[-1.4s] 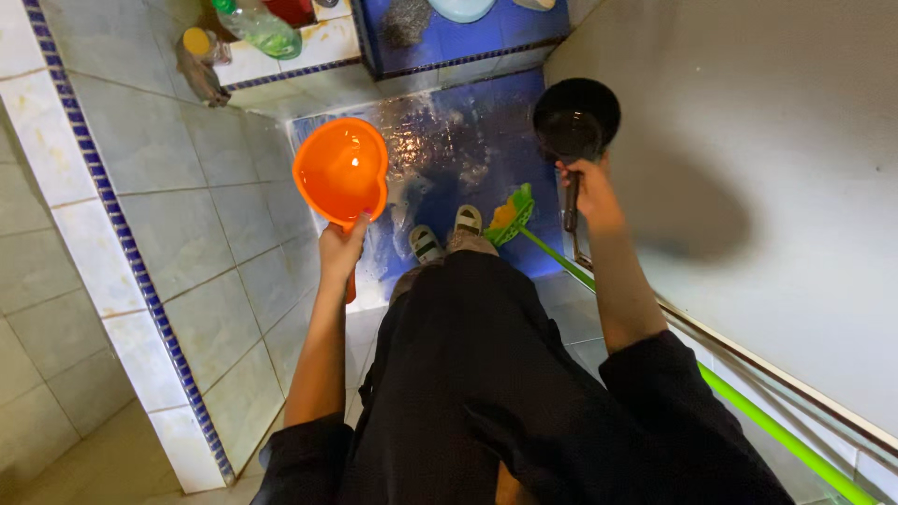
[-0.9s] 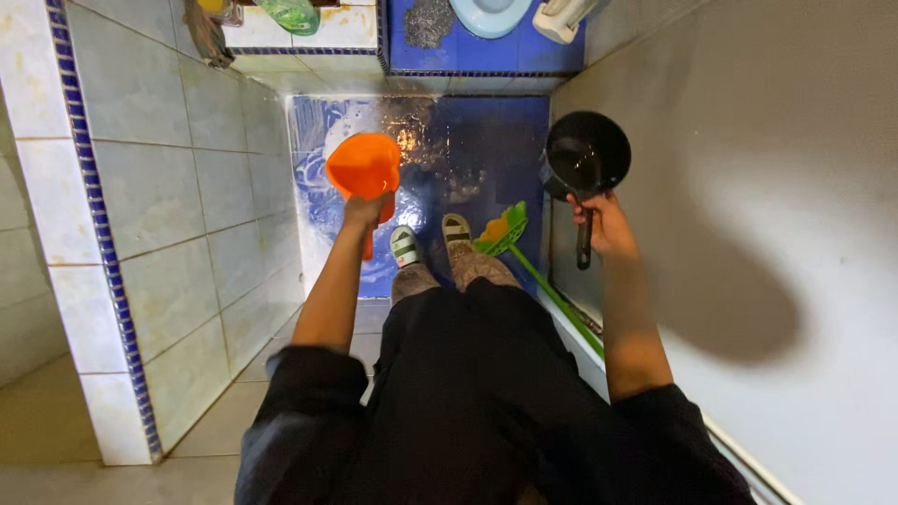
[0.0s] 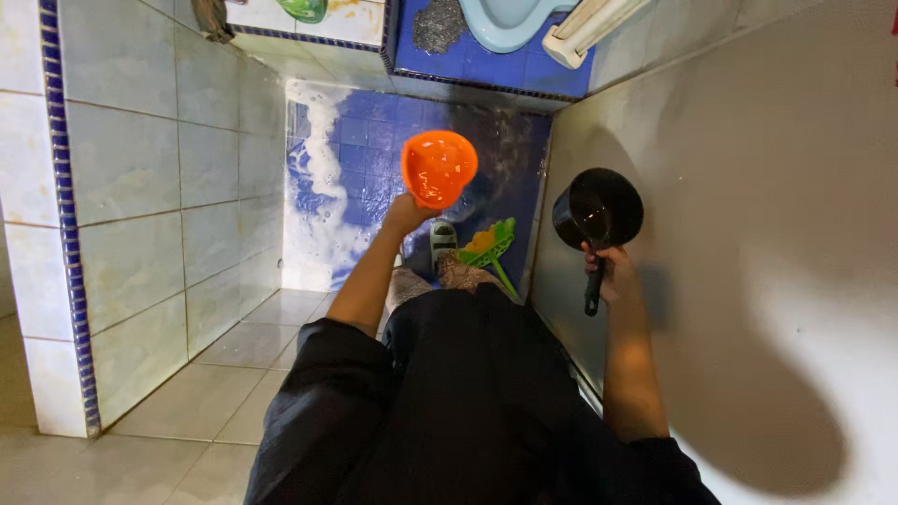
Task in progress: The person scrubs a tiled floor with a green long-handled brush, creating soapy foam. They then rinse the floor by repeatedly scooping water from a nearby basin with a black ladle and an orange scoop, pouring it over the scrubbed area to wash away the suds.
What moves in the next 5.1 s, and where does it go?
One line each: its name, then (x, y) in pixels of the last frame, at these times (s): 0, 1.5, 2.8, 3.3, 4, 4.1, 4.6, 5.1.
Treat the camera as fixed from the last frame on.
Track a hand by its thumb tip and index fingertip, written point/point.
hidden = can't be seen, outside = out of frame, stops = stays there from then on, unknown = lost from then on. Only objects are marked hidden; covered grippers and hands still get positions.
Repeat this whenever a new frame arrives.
orange heart-shaped scoop: (438, 170) (384, 200) (340, 186) (254, 108) (304, 173) (273, 168) (87, 124) outside
black ladle: (599, 212) (537, 167) (500, 145) (504, 143) (482, 134) (474, 132) (422, 105) (227, 53)
left hand: (443, 211)/(433, 197) (393, 212)/(392, 218) (338, 184)/(343, 196) (271, 121)/(273, 132) (288, 187)/(304, 199) (254, 192)/(275, 204) (88, 187)/(127, 195) outside
right hand: (600, 250)/(599, 232) (556, 203)/(552, 182) (518, 181)/(516, 168) (520, 181)/(518, 168) (503, 168)/(497, 156) (497, 165)/(492, 154) (451, 137)/(445, 131) (290, 83)/(279, 67)

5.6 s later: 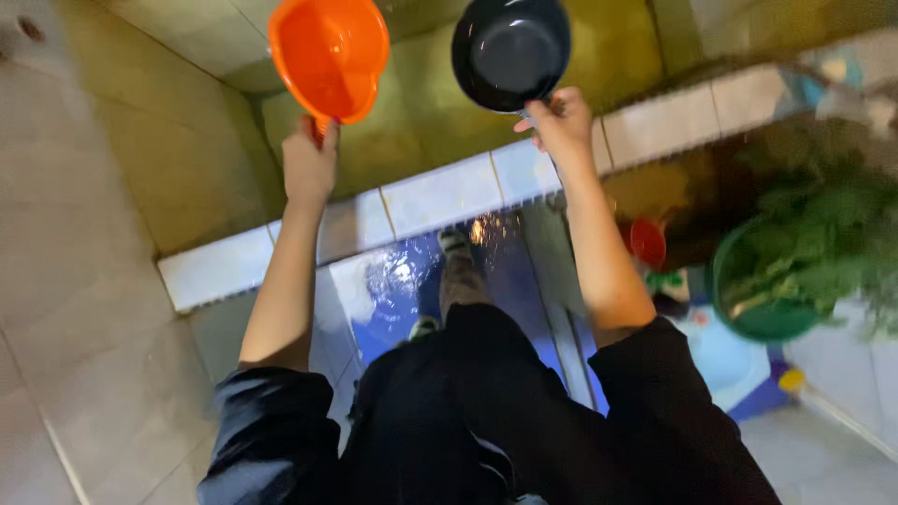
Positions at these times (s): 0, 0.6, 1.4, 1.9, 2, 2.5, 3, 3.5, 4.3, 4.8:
orange heart-shaped scoop: (330, 59) (339, 84) (326, 97) (330, 58) (326, 48) (377, 59) (325, 73) (307, 198) (390, 423) outside
black ladle: (511, 53) (513, 56) (518, 58) (442, 18) (428, 15) (445, 53) (450, 36) (504, 144) (601, 265) (458, 243)
left hand: (336, 123)/(322, 131) (340, 107)/(333, 110) (346, 116)/(323, 125) (340, 70)/(344, 86) (334, 60)/(342, 74) (384, 81)/(393, 90) (342, 110)/(353, 128) (332, 240)/(344, 256) (420, 450)/(429, 454) outside
right hand: (532, 106)/(546, 101) (519, 77)/(533, 66) (519, 72)/(542, 66) (448, 35)/(449, 45) (437, 38)/(436, 46) (456, 79)/(459, 83) (478, 69)/(480, 77) (534, 182)/(543, 192) (613, 277)/(616, 287) (479, 241)/(482, 244)

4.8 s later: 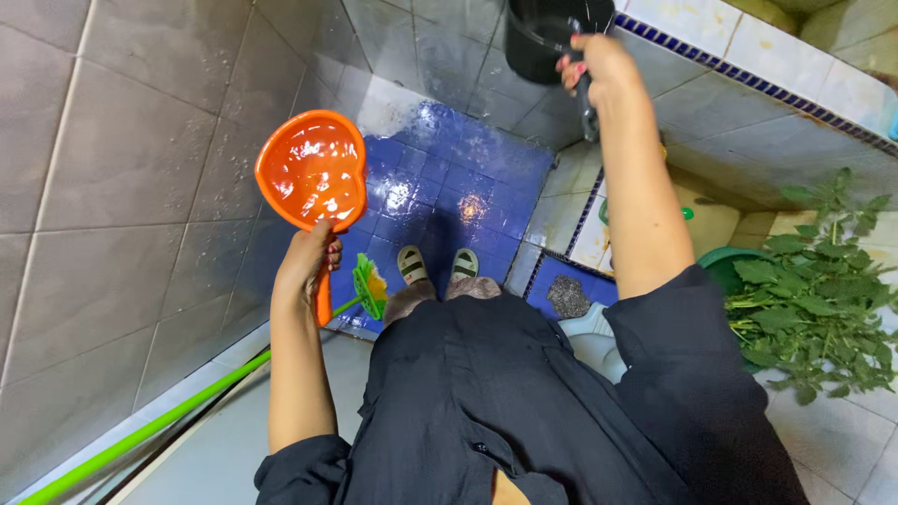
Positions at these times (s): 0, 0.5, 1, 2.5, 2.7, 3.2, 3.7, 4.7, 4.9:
orange heart-shaped scoop: (313, 174) (272, 183) (262, 216) (291, 321) (292, 323) (290, 272) (350, 110) outside outside
black ladle: (557, 31) (572, 71) (525, 207) (562, 202) (555, 203) (537, 232) (571, 190) outside outside
left hand: (332, 220)/(342, 234) (296, 229)/(312, 241) (288, 260)/(298, 272) (314, 327)/(325, 333) (313, 325)/(318, 328) (313, 283)/(317, 292) (367, 157)/(372, 169) outside outside
right hand: (576, 41)/(574, 50) (606, 127)/(597, 130) (533, 214)/(534, 221) (592, 234)/(587, 239) (585, 238)/(578, 242) (563, 267)/(557, 269) (588, 230)/(583, 237) (646, 15)/(648, 20) (647, 16)/(647, 18)

